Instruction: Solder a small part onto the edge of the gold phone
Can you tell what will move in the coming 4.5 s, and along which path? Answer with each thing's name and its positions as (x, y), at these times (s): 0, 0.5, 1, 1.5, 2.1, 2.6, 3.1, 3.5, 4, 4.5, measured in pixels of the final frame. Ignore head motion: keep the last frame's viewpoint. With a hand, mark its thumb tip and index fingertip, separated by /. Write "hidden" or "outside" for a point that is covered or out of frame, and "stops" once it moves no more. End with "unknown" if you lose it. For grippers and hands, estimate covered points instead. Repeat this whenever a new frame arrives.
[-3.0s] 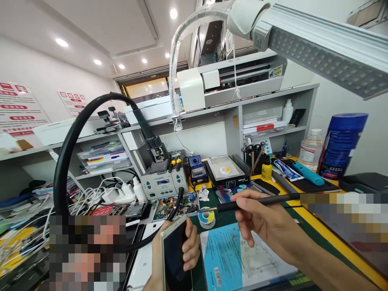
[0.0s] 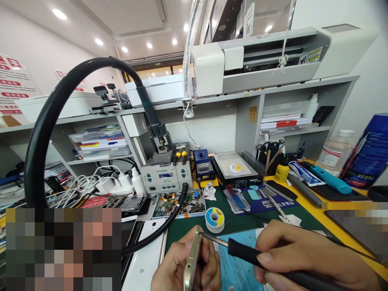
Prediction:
gold and white smartphone: (192, 261) (190, 262) (179, 265) (177, 260) (192, 274) (186, 289) (185, 285) (186, 286) (185, 287) (183, 282)
black soldering iron: hidden hidden (285, 258) (290, 222) (315, 221) (299, 219) (295, 219) (295, 219) (296, 219) (308, 217)
left hand: (194, 242)/(206, 260) (195, 242)/(205, 262) (194, 233)/(196, 269) (193, 218)/(193, 240) (175, 233)/(172, 233) (160, 281)/(150, 268) outside/(155, 278) outside/(153, 277) (154, 290)/(147, 271) (158, 259)/(163, 257)

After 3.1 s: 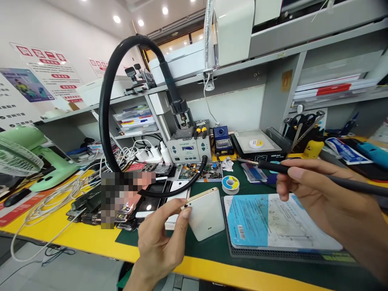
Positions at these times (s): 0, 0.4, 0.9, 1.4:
black soldering iron: (306, 175) (307, 175) (308, 176) (321, 173)
left hand: (182, 215)/(184, 203) (181, 215)/(183, 202) (184, 213)/(179, 200) (186, 198)/(189, 200)

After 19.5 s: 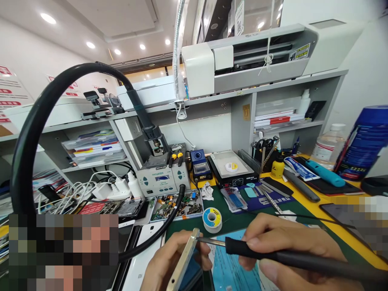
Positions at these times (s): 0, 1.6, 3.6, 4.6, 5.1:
black soldering iron: (282, 256) (271, 247) (277, 236) (279, 235) (288, 228)
right hand: (258, 260)/(248, 258) (247, 252)/(248, 244) (260, 225)/(257, 235) (259, 225)/(259, 237) (271, 217)/(269, 228)

